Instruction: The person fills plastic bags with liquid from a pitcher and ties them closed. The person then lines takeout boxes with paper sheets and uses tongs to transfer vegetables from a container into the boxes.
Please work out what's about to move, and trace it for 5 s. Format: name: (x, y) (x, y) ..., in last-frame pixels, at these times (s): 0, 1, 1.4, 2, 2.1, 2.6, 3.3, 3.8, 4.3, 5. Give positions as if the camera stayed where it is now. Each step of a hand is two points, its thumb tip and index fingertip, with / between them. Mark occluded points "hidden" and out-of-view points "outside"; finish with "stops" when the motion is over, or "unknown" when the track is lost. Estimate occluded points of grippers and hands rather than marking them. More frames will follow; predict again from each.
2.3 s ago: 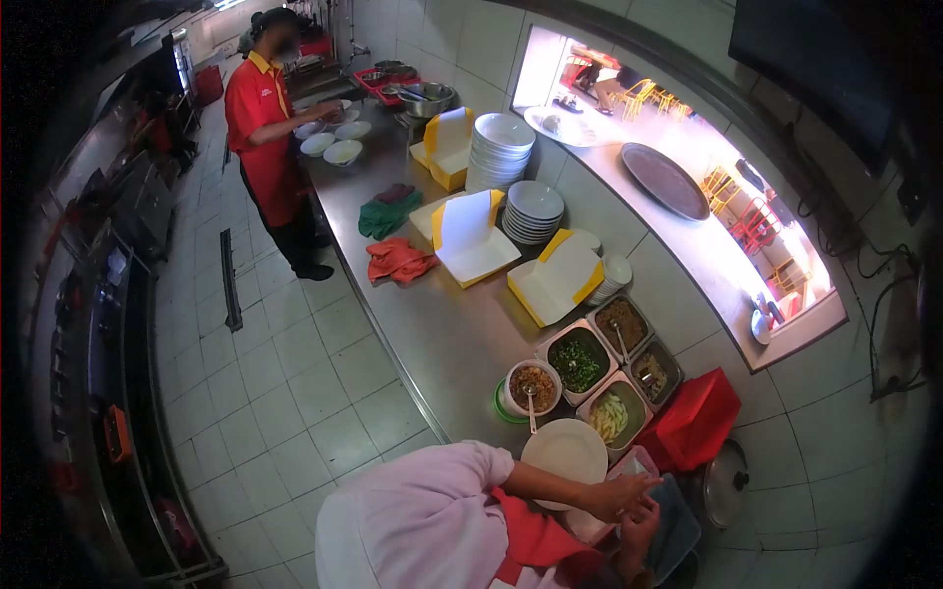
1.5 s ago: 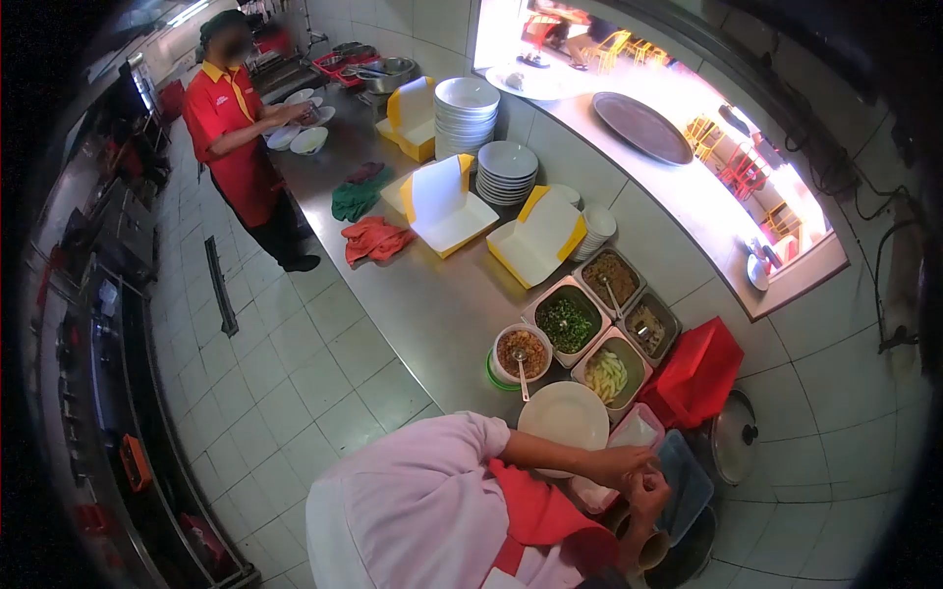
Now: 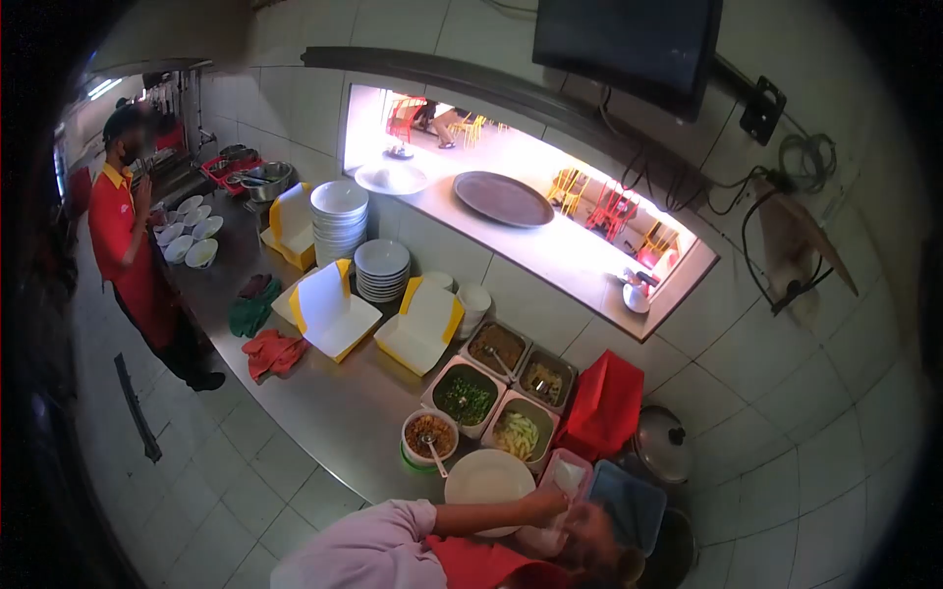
small clear plastic bag: hidden (493, 475) (354, 503) (420, 537) (449, 527) (538, 534) (587, 538) (563, 515) (570, 528) (563, 503)
left hand: (549, 516)/(555, 511) (467, 446)/(467, 460) (296, 504)/(292, 516) (405, 536)/(400, 534) (429, 524)/(431, 522) (533, 516)/(534, 518) (574, 534)/(585, 528) (568, 511)/(573, 502) (560, 523)/(568, 520) (562, 492)/(567, 490)
right hand: (564, 518)/(573, 505) (535, 491)/(535, 491) (385, 469)/(396, 466) (416, 534)/(437, 530) (446, 524)/(462, 519) (541, 548)/(557, 516) (574, 542)/(611, 531) (606, 556)/(618, 552) (575, 535)/(587, 528) (623, 577)/(624, 579)

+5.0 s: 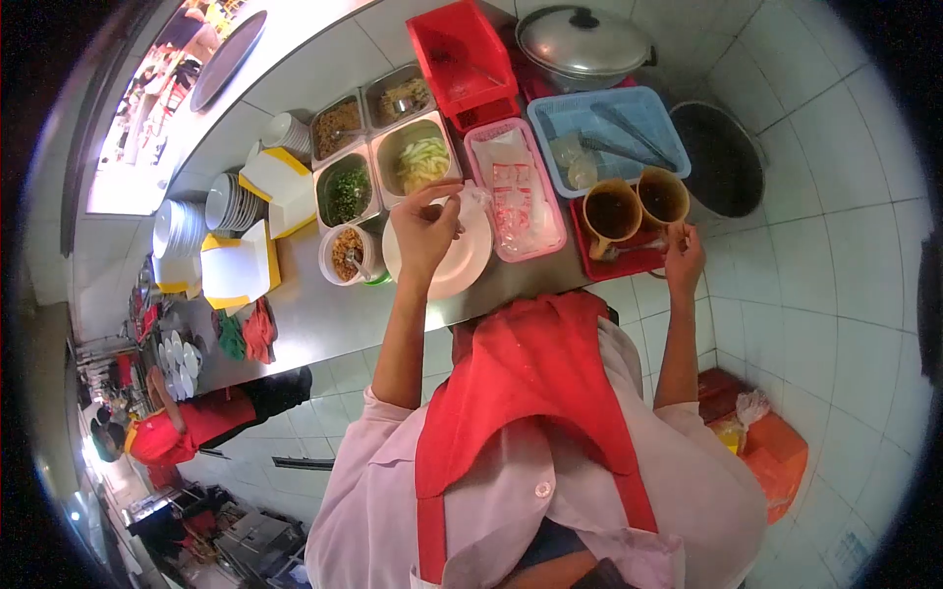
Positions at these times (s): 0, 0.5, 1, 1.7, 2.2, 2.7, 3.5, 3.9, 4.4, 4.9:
small clear plastic bag: (471, 200) (447, 195) (427, 219) (428, 216) (430, 222) (429, 225) (429, 233) (429, 244) (436, 240) (438, 242)
yellow plastic pitcher: (662, 199) (630, 151) (469, 190) (458, 184) (450, 184) (441, 189) (461, 191) (498, 182) (461, 192) (439, 200)
left hand: (455, 193)/(461, 184) (432, 183)/(435, 180) (416, 199)/(420, 199) (419, 192)/(427, 193) (416, 192)/(423, 195) (410, 194)/(417, 196) (401, 214)/(382, 207) (402, 227)/(396, 242) (416, 201)/(416, 202) (409, 197)/(413, 200)
right hand: (672, 222)/(677, 222) (667, 172)/(665, 171) (500, 168)/(505, 155) (463, 164)/(472, 148) (452, 167)/(458, 148) (445, 175)/(451, 159) (479, 172)/(482, 157) (525, 160)/(533, 152) (474, 170)/(483, 155) (445, 180)/(450, 166)

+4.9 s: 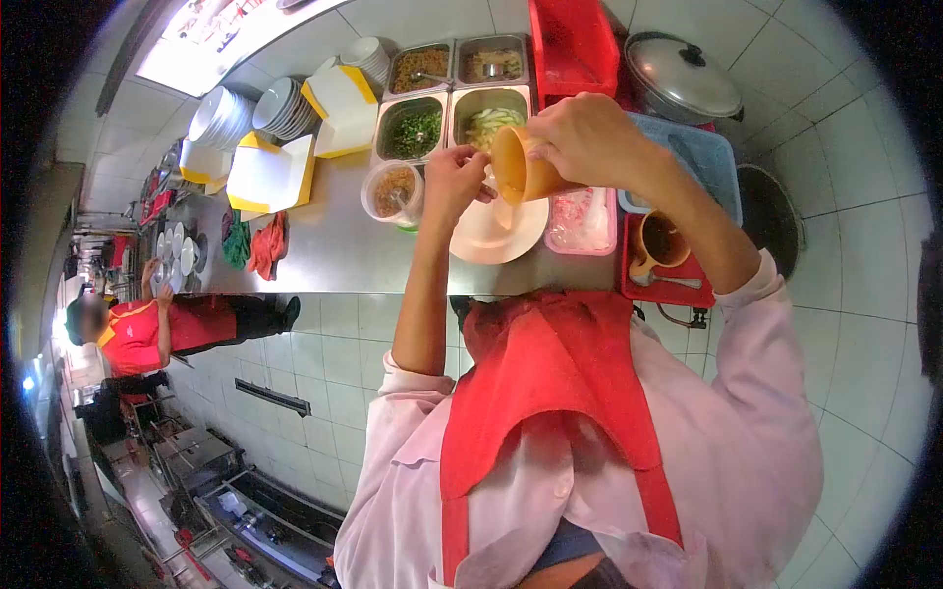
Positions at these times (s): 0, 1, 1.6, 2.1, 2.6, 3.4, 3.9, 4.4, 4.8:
small clear plastic bag: (501, 206) (494, 206) (495, 205) (497, 192) (480, 189) (479, 193) (480, 194) (494, 176) (499, 177)
yellow plastic pitcher: (526, 163) (508, 165) (552, 164) (718, 256) (713, 246) stops
left hand: (489, 152)/(490, 157) (469, 142)/(478, 152) (479, 150)/(476, 166) (486, 166)/(479, 168) (474, 162)/(469, 160) (464, 168)/(455, 168) (487, 183)/(493, 167) (490, 170)/(511, 170) (504, 179)/(515, 167)
right hand: (542, 146)/(549, 135) (520, 158)/(525, 143) (604, 169)/(610, 154) (722, 283)/(723, 281) (564, 204)/(565, 189) (491, 183)/(497, 168) (472, 172)/(476, 162) (485, 167)/(486, 156) (485, 168)/(482, 157)

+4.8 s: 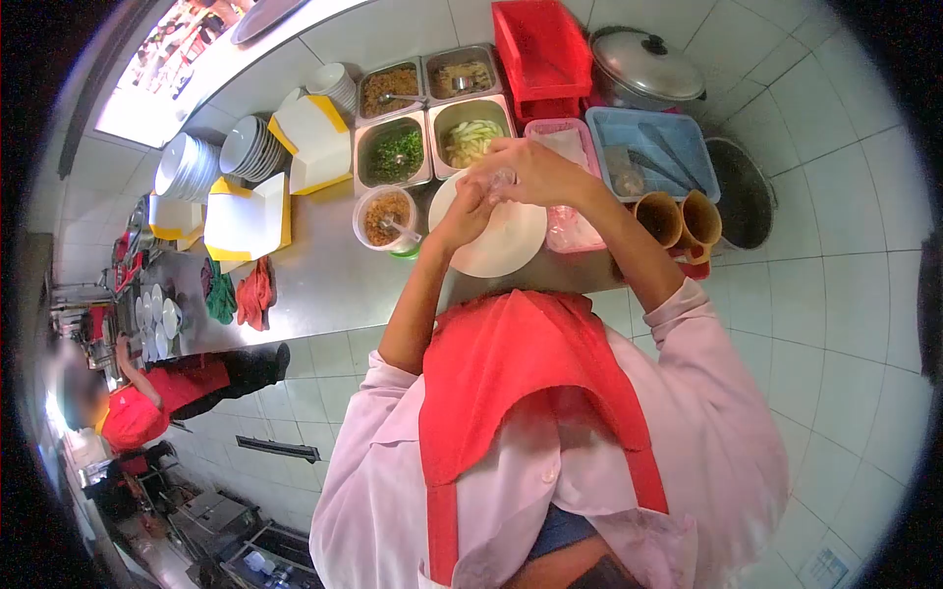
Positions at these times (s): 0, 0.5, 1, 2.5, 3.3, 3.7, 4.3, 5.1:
small clear plastic bag: (498, 188) (503, 178) (508, 181) (494, 199) (495, 188) (491, 197) (497, 193) (503, 221)
left hand: (500, 189)/(508, 176) (499, 184)/(497, 181) (505, 186)/(501, 178) (509, 210)/(514, 181) (494, 205)/(500, 194) (492, 210)/(500, 199) (492, 198)/(500, 194) (502, 209)/(511, 183)
right hand: (489, 180)/(484, 170) (519, 160)/(516, 160) (510, 162)/(512, 169) (510, 193)/(510, 194) (514, 186)/(511, 173) (501, 187)/(499, 179) (512, 177)/(516, 169) (508, 216)/(510, 223)

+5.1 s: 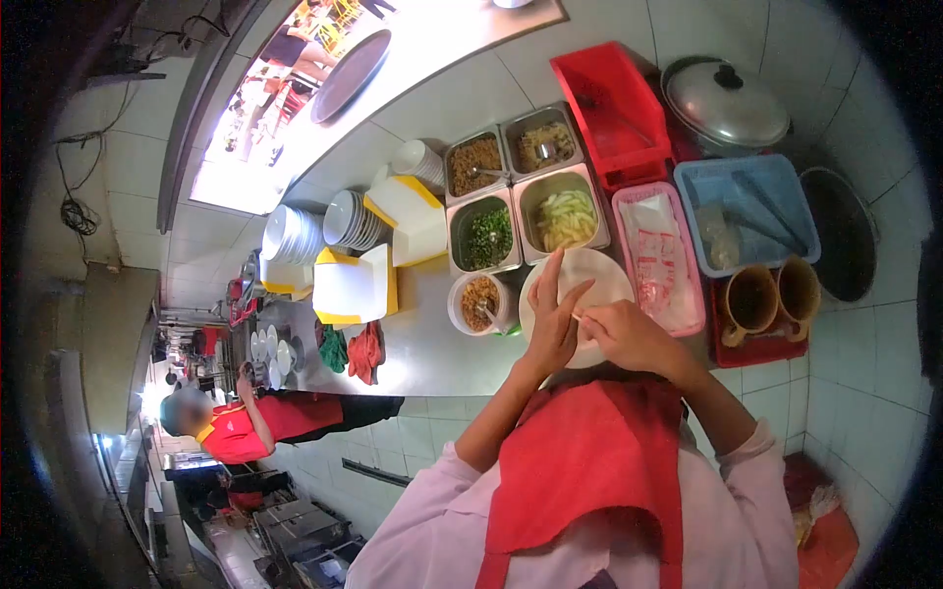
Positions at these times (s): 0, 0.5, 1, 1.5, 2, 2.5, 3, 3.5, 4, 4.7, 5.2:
small clear plastic bag: (582, 321) (576, 306) (572, 309) (566, 302) (563, 300) (568, 300) (565, 316) (559, 313) (571, 304) (566, 316) (562, 314)
left hand: (583, 306)/(590, 278) (584, 312)/(583, 294) (584, 306)/(578, 300) (576, 300)/(573, 292) (573, 300)/(570, 291) (566, 297)/(562, 298) (565, 305)/(563, 306) (567, 311)/(563, 307) (572, 309)/(565, 303) (570, 308)/(560, 311) (568, 310)/(555, 313)
right hand: (584, 320)/(589, 324) (586, 305)/(586, 304) (591, 306)/(585, 303) (580, 302)/(577, 298) (575, 294)/(572, 292) (582, 289)/(580, 285) (573, 302)/(568, 297) (575, 306)/(579, 303) (585, 294)/(589, 292) (580, 298)/(580, 297) (578, 306)/(575, 305)

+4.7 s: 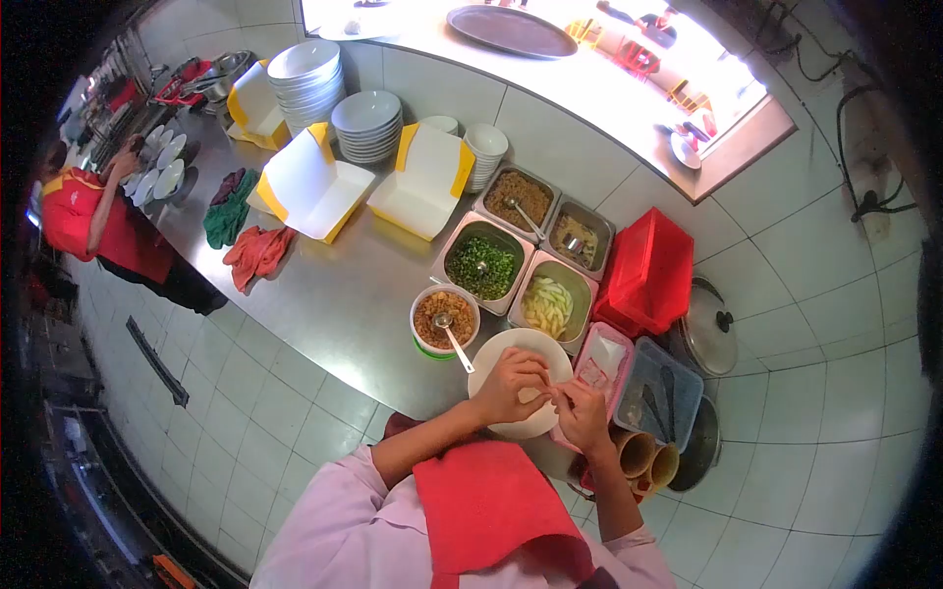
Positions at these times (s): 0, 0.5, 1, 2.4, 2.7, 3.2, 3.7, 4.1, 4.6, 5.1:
small clear plastic bag: (536, 395) (535, 391) (537, 388) (567, 411) (556, 400) hidden hidden hidden hidden hidden
translucent paper liner sheet: hidden hidden hidden (619, 365) (619, 365) (637, 396) (608, 406) (536, 354) (396, 223) (424, 196)
translucent paper liner sheet: hidden hidden hidden hidden hidden (639, 398) (602, 413) (495, 361) (319, 291) (311, 263)
left hand: (547, 392)/(540, 390) (540, 391)/(531, 387) (539, 397)/(528, 394) (587, 414)/(579, 411) (570, 388)/(556, 386) (630, 405)/(650, 367) (581, 404)/(585, 391) (436, 338)/(433, 332) (311, 275)/(308, 258) (367, 177)/(364, 164)
right hand: (556, 389)/(554, 387) (554, 395)/(552, 392) (554, 388)/(553, 388) (607, 399)/(611, 393) (587, 411)/(589, 411) (666, 403)/(656, 404) (647, 397)/(649, 390) (610, 344)/(607, 336) (427, 174)/(424, 175) (454, 176)/(454, 176)

